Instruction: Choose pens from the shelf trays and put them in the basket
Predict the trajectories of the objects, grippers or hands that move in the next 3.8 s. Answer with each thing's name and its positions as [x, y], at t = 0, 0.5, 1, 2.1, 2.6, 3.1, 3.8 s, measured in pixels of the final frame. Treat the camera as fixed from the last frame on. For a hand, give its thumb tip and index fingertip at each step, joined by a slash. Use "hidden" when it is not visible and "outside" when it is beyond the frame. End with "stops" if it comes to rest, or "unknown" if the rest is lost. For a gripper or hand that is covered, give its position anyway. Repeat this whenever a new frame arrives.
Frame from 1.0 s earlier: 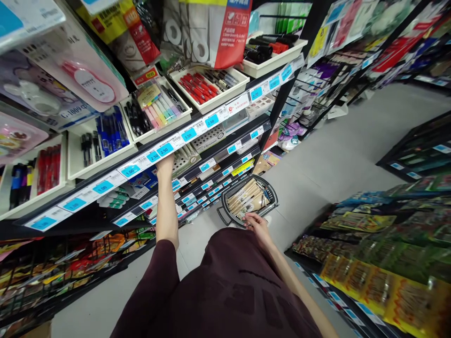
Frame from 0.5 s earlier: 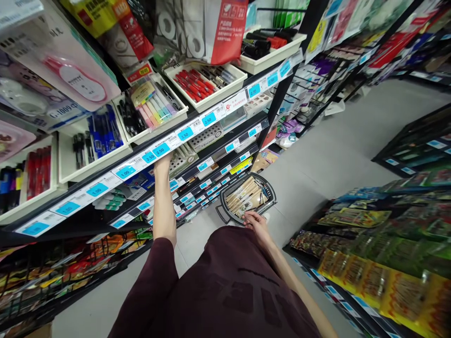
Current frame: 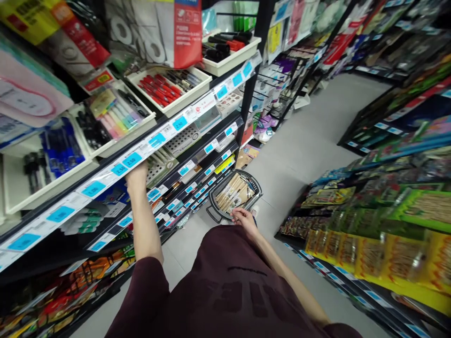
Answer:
left hand: [143, 154]/[143, 151] [197, 201]/[199, 195] [225, 205]/[227, 205] [253, 194]/[253, 196] [254, 189]/[253, 191] [253, 190]/[251, 190] [254, 181]/[253, 180]
right hand: [234, 212]/[234, 212] [245, 212]/[245, 210] [258, 213]/[258, 212] [264, 222]/[272, 218] [265, 216]/[272, 213] [268, 208]/[273, 208] [269, 208]/[272, 208]

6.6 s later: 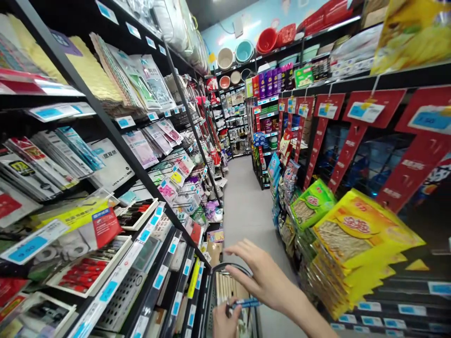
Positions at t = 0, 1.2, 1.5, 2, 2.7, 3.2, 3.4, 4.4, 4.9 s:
blue pen: [247, 301] [271, 251] [274, 252] [283, 257] [281, 266] [281, 284] [284, 289] [287, 289] [287, 284]
blue pen: [245, 305] [265, 250] [268, 249] [279, 256] [276, 265] [277, 290] [275, 290] [270, 292] [272, 293]
black and clear pen with orange end: hidden [246, 272] [249, 263] [262, 274] [250, 271] [256, 279] [253, 279] [249, 279] [253, 278]
left hand: [243, 300]/[240, 299] [232, 261]/[236, 256] [249, 270]/[247, 264] [268, 292]/[278, 279] [266, 280]/[260, 279] [272, 278]/[269, 277] [269, 278]/[268, 278] [267, 279]/[265, 279] [271, 282]/[269, 289]
right hand: [229, 271]/[225, 259] [269, 263]/[263, 260] [272, 261]/[266, 260] [275, 265]/[272, 272] [279, 267]/[272, 270] [277, 284]/[269, 290] [278, 287]/[267, 293] [278, 285]/[273, 287] [284, 275]/[283, 279]

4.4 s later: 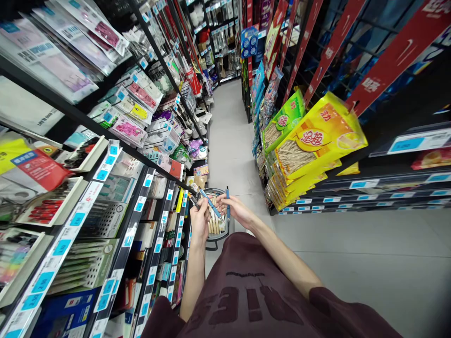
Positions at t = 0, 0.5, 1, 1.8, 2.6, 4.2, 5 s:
blue pen: [228, 202] [228, 199] [229, 199] [224, 194] [225, 199] [137, 214] hidden
blue pen: [212, 206] [214, 206] [215, 206] [213, 202] [215, 202] [166, 249] [149, 279]
black and clear pen with orange end: [195, 200] [199, 199] [201, 198] [201, 196] [202, 196] [166, 258] [149, 287]
left hand: [208, 198]/[212, 198] [213, 199]/[214, 204] [213, 199]/[213, 204] [212, 195]/[211, 200] [210, 197]/[211, 201] [165, 248]/[182, 250] [150, 279]/[161, 274]
right hand: [220, 200]/[218, 202] [227, 192]/[224, 196] [228, 191]/[223, 193] [221, 185]/[214, 189] [218, 191]/[215, 193] [136, 212]/[139, 210] unknown

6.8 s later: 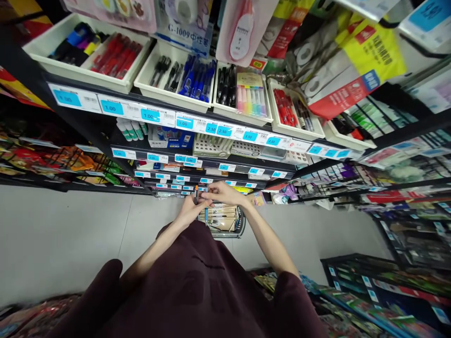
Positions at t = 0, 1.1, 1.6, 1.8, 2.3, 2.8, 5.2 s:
black and clear pen with orange end: [197, 195] [198, 196] [198, 197] [200, 197] [201, 195] [212, 199] hidden
left hand: [213, 201]/[209, 199] [204, 196]/[207, 197] [201, 197]/[205, 202] [202, 197]/[205, 204] [200, 202]/[203, 191] [211, 201]/[214, 190] [192, 197]/[191, 197]
right hand: [203, 196]/[210, 201] [262, 143]/[253, 146] unknown

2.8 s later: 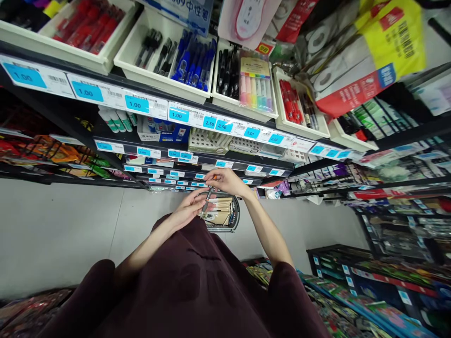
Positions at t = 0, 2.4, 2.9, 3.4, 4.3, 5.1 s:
left hand: [206, 202]/[209, 190] [185, 197]/[185, 196] [187, 196]/[187, 196] [204, 191]/[203, 192] [237, 218]/[237, 219] [208, 219]/[210, 216]

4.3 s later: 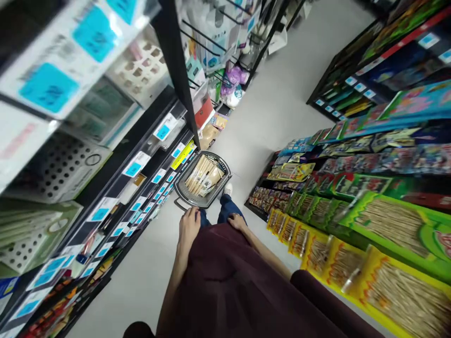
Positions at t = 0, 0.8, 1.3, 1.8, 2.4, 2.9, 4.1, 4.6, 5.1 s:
white pen: hidden hidden hidden [212, 189] [209, 184] [217, 189] [184, 233] [170, 252] [153, 269]
white pen: hidden hidden hidden hidden hidden hidden [204, 228] [193, 247] [167, 264]
left hand: [198, 212]/[201, 209] [208, 192]/[207, 187] [208, 192]/[206, 188] [207, 191]/[208, 190] [208, 187]/[209, 187] [221, 190]/[218, 188] [179, 253]/[164, 230] [165, 266]/[157, 249] [145, 285]/[149, 273]

